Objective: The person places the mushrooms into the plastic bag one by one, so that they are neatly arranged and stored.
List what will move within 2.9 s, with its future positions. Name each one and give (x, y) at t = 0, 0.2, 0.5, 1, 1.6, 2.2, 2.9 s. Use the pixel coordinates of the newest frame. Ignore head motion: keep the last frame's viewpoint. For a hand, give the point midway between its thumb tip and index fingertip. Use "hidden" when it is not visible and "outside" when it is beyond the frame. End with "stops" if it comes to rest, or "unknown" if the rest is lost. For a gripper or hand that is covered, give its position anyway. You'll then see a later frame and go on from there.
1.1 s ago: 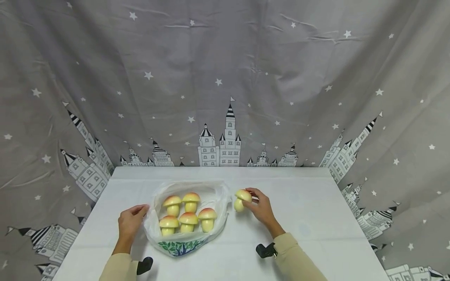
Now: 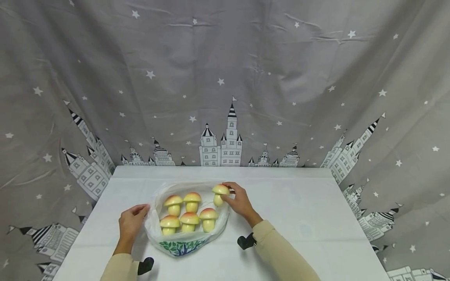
yellow toy mushroom with a red-tinted cap: (219, 194) (217, 192) (214, 193) (211, 194) (209, 197) stops
right hand: (214, 189) (211, 188) (208, 188) (205, 190) stops

